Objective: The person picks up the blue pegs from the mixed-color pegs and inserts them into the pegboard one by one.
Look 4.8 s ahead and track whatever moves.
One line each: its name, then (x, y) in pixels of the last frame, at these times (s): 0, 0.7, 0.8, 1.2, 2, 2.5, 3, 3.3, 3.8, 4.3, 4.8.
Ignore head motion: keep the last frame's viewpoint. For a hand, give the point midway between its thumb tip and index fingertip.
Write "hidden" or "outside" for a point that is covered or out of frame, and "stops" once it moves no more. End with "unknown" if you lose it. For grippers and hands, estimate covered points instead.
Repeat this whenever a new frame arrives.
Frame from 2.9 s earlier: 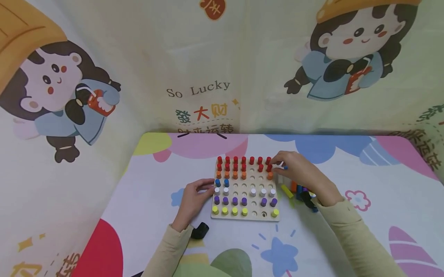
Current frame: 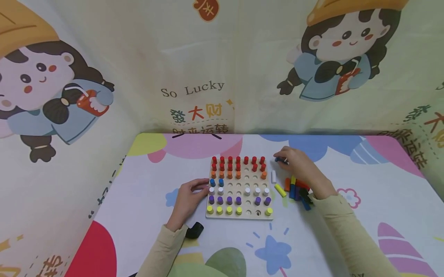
blue peg: (280, 159) (277, 159) (276, 159) (274, 158) (265, 160) (259, 161) (252, 164) (247, 167) (242, 171) (238, 174) (234, 176)
right hand: (277, 162) (274, 162) (273, 162) (272, 162) (264, 164) (258, 165) (251, 168) (246, 171) (241, 175) (237, 177) (233, 179)

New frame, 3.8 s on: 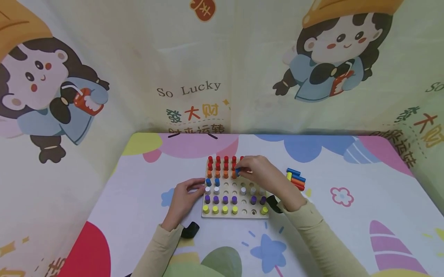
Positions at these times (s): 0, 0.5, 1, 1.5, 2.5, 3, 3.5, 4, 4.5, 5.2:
blue peg: (238, 171) (234, 174) (230, 176) (227, 178) (226, 181) stops
right hand: (237, 175) (234, 177) (230, 179) (227, 181) (224, 184) (223, 185) (222, 186) (223, 184) (231, 183) (246, 180)

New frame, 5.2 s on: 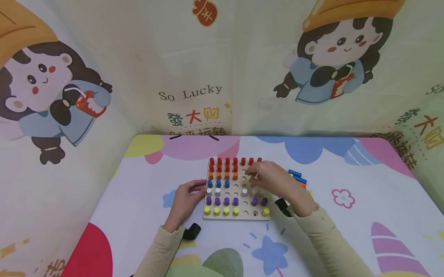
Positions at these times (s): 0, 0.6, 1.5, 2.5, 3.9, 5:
blue peg: (295, 173) (295, 173) (295, 173) (295, 173) (292, 168) (286, 164)
right hand: (248, 182) (261, 180) (277, 176) (289, 173) (292, 172) (285, 169)

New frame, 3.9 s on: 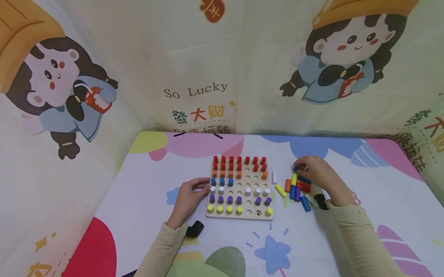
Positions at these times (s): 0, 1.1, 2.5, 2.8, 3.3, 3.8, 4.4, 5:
blue peg: (298, 168) (292, 164) (279, 165) (275, 166) (270, 166) (264, 168) (255, 171) (249, 173)
right hand: (297, 172) (290, 169) (277, 170) (274, 171) (268, 172) (262, 173) (254, 174) (248, 177)

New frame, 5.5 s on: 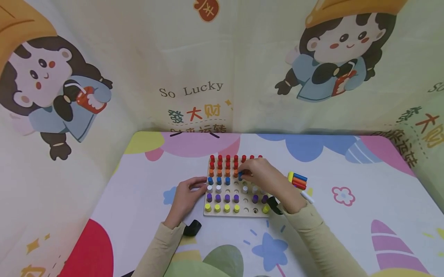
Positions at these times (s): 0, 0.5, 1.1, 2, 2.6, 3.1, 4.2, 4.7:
right hand: (240, 179) (236, 181) (234, 183) (233, 184) (236, 183) (247, 181) (271, 179) (278, 183)

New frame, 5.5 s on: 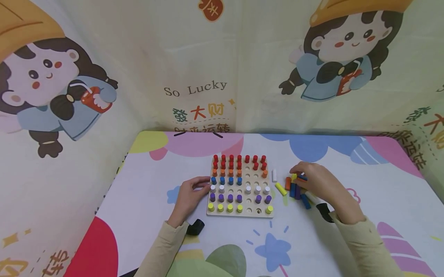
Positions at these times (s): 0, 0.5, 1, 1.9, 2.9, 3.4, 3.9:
blue peg: (302, 177) (302, 177) (302, 177) (302, 174) (302, 169) (299, 167) (292, 165)
right hand: (294, 181) (298, 180) (300, 180) (300, 179) (301, 173) (296, 173) (291, 171)

